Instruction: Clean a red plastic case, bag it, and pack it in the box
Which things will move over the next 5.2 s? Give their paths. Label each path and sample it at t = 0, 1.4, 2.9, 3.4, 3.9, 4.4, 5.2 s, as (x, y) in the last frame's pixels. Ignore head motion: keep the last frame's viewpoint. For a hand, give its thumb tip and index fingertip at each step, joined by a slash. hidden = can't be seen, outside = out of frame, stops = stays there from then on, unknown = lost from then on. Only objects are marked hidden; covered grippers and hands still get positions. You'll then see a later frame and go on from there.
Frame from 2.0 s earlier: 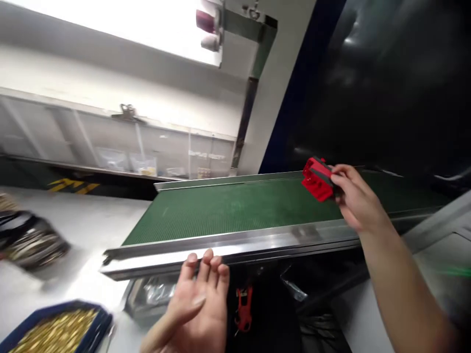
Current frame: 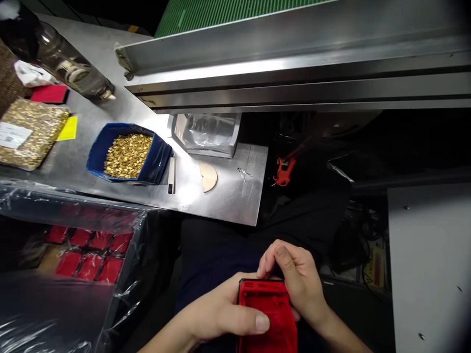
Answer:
red and black plastic case: (266, 319) (263, 306) (254, 297) (256, 292) (256, 292) (257, 291) (249, 267)
metal nail clippers: (245, 175) (245, 175) (251, 204) (237, 263) (238, 263) (238, 257) (239, 264)
left hand: (273, 333)/(296, 325) (266, 306)/(283, 302) (246, 299)/(258, 244) (258, 295)/(266, 250) (254, 290)/(268, 248) (247, 283)/(269, 248) (257, 295)/(255, 237)
right hand: (274, 246)/(266, 276) (272, 247)/(262, 264) (258, 208)/(257, 207) (262, 273)/(250, 261) (264, 277)/(251, 260) (268, 270)/(255, 257) (255, 274)/(247, 268)

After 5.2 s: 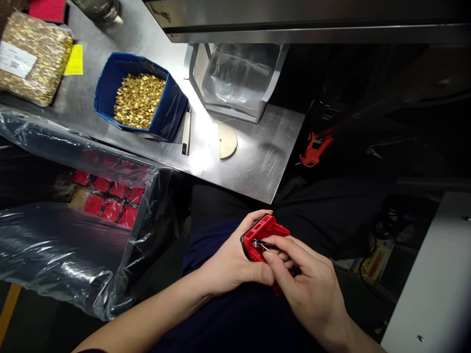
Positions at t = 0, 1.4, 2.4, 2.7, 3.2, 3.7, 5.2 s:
red and black plastic case: (265, 245) (274, 280) (271, 283) (269, 283) (272, 281) (267, 264) (266, 259)
metal nail clippers: (263, 246) (272, 240) (261, 249) (257, 249) (276, 241) (273, 257) (302, 220)
left hand: (276, 281)/(273, 215) (264, 278)/(292, 247) (263, 278)/(291, 243) (260, 276)/(290, 243) (261, 284)/(286, 239) (277, 325)/(278, 229) (273, 294)/(268, 220)
right hand: (269, 253)/(261, 246) (295, 250)/(282, 234) (290, 259)/(274, 247) (288, 260)/(271, 247) (295, 249)/(285, 238) (282, 271)/(276, 257) (299, 225)/(294, 221)

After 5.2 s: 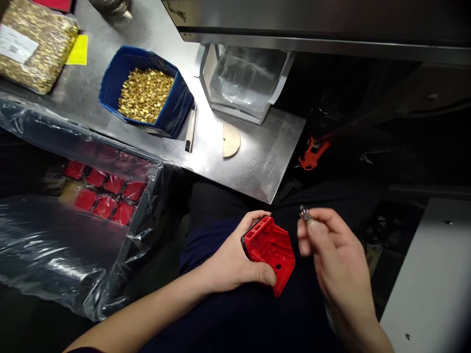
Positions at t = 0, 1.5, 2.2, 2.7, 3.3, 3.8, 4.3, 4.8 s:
red and black plastic case: (270, 253) (265, 242) (259, 235) (265, 229) (268, 221) (278, 225) (259, 239) (212, 231)
metal nail clippers: (306, 215) (260, 165) stops
cream half-round pad: (231, 140) (231, 140) (231, 140) (231, 140) (231, 140) (231, 140) (231, 140) (222, 136)
left hand: (279, 284)/(270, 217) (272, 236)/(280, 218) (258, 211)/(268, 208) (263, 204)/(279, 197) (278, 223)/(273, 191) (277, 268)/(272, 192) (208, 205)/(243, 190) (196, 207)/(211, 203)
right hand: (302, 221)/(296, 218) (265, 245)/(258, 249) (275, 224)/(257, 234) (270, 228)/(262, 231) (273, 214)/(263, 223) unknown

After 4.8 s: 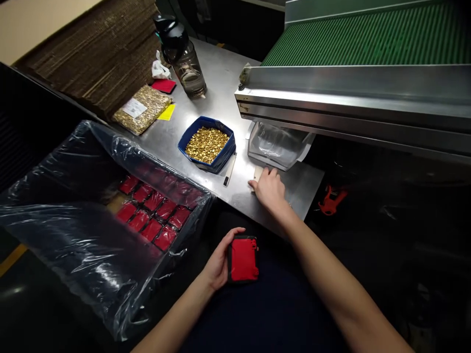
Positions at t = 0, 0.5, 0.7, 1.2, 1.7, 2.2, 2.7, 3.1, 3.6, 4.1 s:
cream half-round pad: (258, 176) (261, 262) (251, 252) (254, 265) (264, 251) (254, 261) (263, 259) (254, 259) (259, 260) (249, 254)
left hand: (233, 232)/(243, 231) (239, 225)/(250, 232) (242, 224)/(250, 233) stops
right hand: (252, 180)/(265, 170) (265, 271)/(259, 264) (258, 257)/(256, 255) (260, 264)/(259, 266) (265, 258)/(262, 259) (264, 264)/(262, 263) (266, 261)/(264, 260) (263, 262)/(261, 262) (260, 259)/(260, 260) (257, 258)/(259, 260)

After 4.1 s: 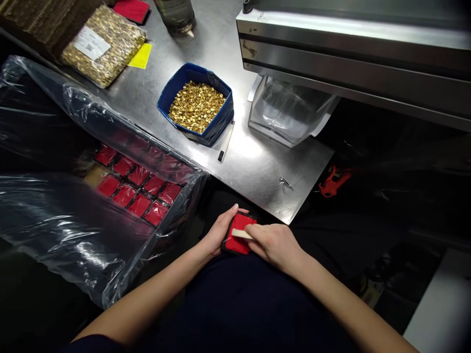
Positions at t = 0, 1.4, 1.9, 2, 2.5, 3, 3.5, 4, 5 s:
red and black plastic case: (239, 234) (239, 229) (238, 229) (241, 230) (260, 242) (247, 236) (268, 249) (246, 230) (244, 222)
cream half-round pad: (243, 234) (241, 166) stops
orange air blow gun: (333, 182) (349, 203) (429, 241) (430, 252) (366, 279) (344, 254) (347, 248) (349, 234) (338, 182)
left hand: (238, 204)/(249, 213) (248, 208)/(253, 205) (244, 208)/(251, 203) (244, 210)/(251, 202) (276, 268)/(264, 208) (250, 227)/(247, 204) (275, 288)/(290, 216) (249, 209)/(258, 204) (243, 201)/(255, 199)
right hand: (252, 241)/(252, 241) (346, 197)/(335, 191) (406, 204)/(434, 240) (417, 232)/(451, 257) (385, 278)/(391, 286) (359, 256)/(365, 263) (359, 252)/(365, 253) (345, 227)/(335, 219) (346, 182)/(341, 165)

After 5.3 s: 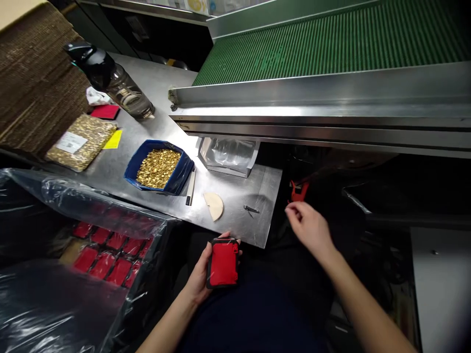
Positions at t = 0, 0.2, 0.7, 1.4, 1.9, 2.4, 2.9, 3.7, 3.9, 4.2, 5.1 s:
red and black plastic case: (223, 263) (228, 258) (246, 230) (242, 224) (242, 224) (242, 224) (242, 224) (242, 224) (242, 224) (242, 224) (271, 253)
small clear plastic bag: hidden hidden hidden hidden (231, 160) (250, 188) (264, 211) (254, 227) (248, 226) (219, 266) (240, 239)
left hand: (212, 240)/(229, 234) (217, 239)/(228, 233) (244, 215)/(242, 211) (235, 154)/(231, 152) (225, 151)/(227, 160) (247, 200)/(252, 205) (255, 214)/(260, 218) (245, 214)/(235, 222) (235, 220)/(229, 225) (213, 250)/(201, 249) (232, 227)/(230, 226)
right hand: (289, 211)/(287, 207) (254, 220)/(254, 208) (269, 225)/(264, 223) unknown

